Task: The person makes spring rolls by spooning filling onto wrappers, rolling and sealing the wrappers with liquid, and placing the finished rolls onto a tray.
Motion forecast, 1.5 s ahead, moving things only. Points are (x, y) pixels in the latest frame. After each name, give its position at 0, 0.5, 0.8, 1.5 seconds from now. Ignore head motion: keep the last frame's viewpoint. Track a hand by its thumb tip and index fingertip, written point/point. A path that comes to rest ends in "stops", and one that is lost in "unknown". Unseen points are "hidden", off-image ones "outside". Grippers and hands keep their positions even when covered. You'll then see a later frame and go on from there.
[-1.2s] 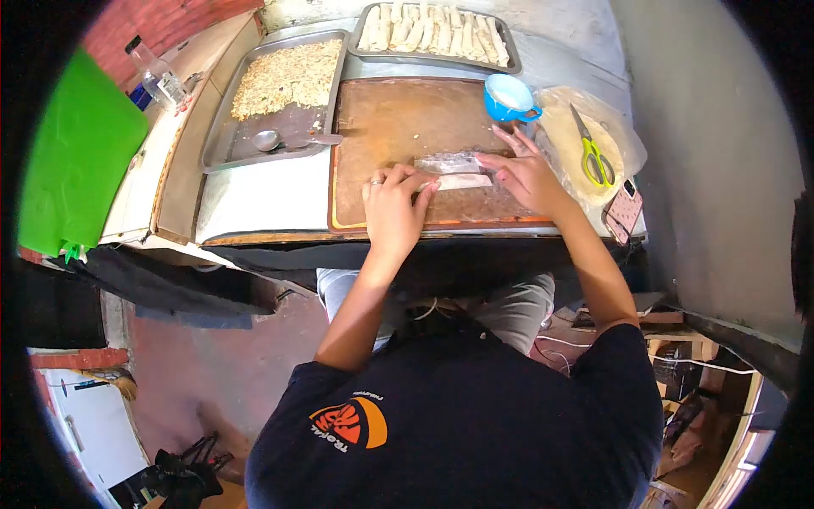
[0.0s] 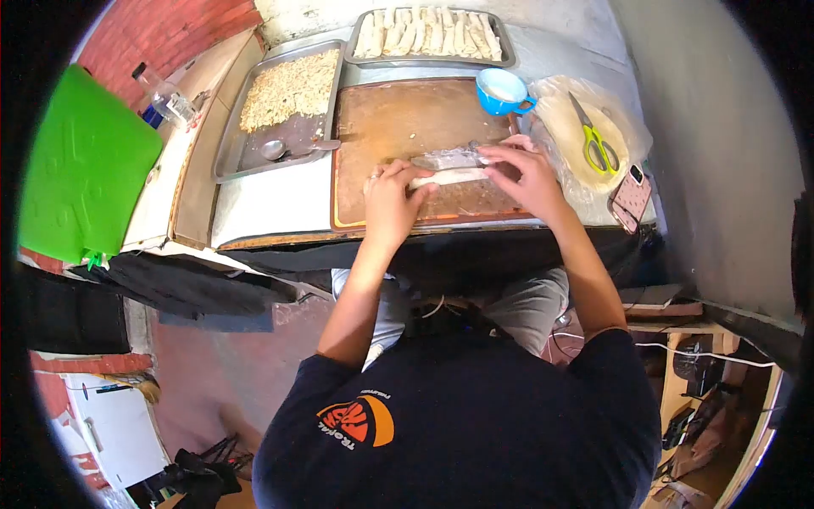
spring roll in thin white wrapper: (453, 176) (446, 167) (446, 166) (446, 160)
left hand: (434, 187)/(428, 175) (428, 167)/(418, 171) (424, 159)/(414, 160) (428, 158)/(418, 153)
right hand: (486, 174)/(482, 156) (468, 168)/(472, 163) (468, 158)/(472, 155) (458, 164)/(461, 157)

